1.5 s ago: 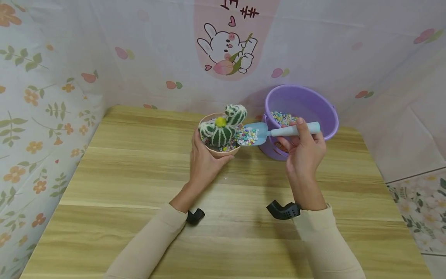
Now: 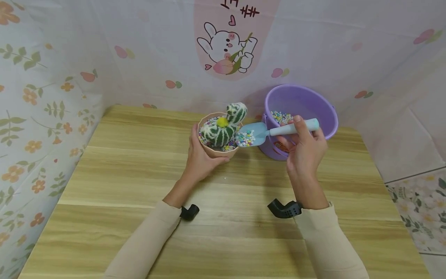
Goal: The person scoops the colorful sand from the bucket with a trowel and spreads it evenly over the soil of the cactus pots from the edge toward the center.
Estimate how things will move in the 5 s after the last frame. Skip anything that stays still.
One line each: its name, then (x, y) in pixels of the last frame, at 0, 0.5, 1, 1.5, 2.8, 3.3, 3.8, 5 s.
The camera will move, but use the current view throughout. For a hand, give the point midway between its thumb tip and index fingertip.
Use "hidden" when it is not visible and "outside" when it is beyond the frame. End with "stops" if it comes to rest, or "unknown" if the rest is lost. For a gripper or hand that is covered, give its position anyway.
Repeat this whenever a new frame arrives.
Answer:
light blue trowel: (272, 132) (271, 132) (274, 130) (276, 129) (285, 119) (311, 111) (321, 111) (316, 116)
right hand: (301, 117) (301, 116) (302, 116) (305, 115) (317, 104) (354, 96) (363, 96) (344, 98)

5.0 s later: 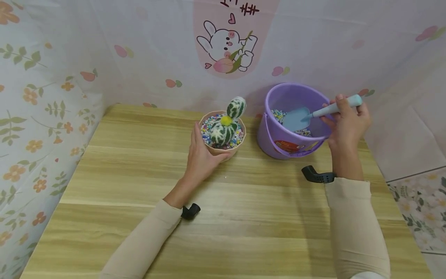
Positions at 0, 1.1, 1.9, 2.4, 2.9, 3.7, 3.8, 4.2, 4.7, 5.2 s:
light blue trowel: (316, 113) (317, 117) (308, 116) (305, 118) stops
right hand: (344, 95) (339, 96) (321, 97) (320, 100) (323, 101) (312, 99) (311, 99) (313, 97) (317, 97) (324, 97)

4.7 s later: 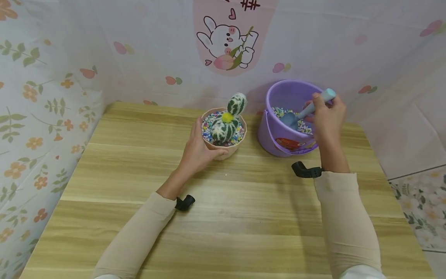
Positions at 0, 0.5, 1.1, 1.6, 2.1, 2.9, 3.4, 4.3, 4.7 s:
light blue trowel: (303, 114) (304, 114) (306, 110) (310, 106) (315, 104) (318, 105) (313, 111) (294, 123) (286, 128)
right hand: (318, 94) (325, 94) (335, 92) (345, 92) (353, 92) (361, 96) (356, 102) (330, 112) (324, 117)

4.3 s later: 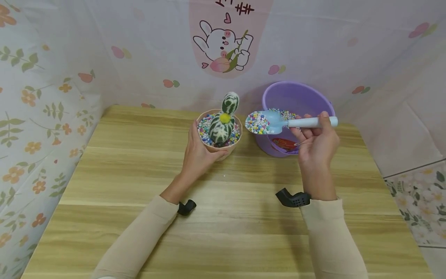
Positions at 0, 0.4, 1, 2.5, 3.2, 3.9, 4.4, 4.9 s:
light blue trowel: (289, 123) (282, 128) (277, 130) (271, 132) (268, 130) (268, 128) (269, 126) (270, 121)
right hand: (324, 111) (318, 117) (313, 118) (301, 119) (297, 116) (297, 112) (296, 108) (295, 100)

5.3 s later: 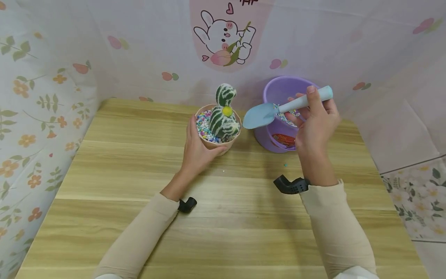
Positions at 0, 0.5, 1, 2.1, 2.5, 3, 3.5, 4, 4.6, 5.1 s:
light blue trowel: (282, 109) (308, 97) (323, 95) (317, 108) (309, 110) (304, 111) (304, 112) (302, 108) (307, 103) (312, 99)
right hand: (312, 88) (348, 78) (362, 76) (340, 85) (327, 88) (322, 91) (322, 91) (325, 89) (339, 87) (351, 87)

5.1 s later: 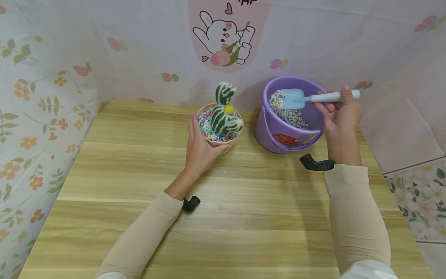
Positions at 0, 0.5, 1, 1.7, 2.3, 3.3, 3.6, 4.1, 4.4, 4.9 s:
light blue trowel: (312, 98) (314, 98) (308, 106) (301, 117) (294, 124) (281, 128) (279, 128) (275, 128) stops
right hand: (352, 86) (358, 87) (351, 94) (342, 105) (331, 112) (316, 117) (312, 116) (307, 116) (307, 115) (305, 109)

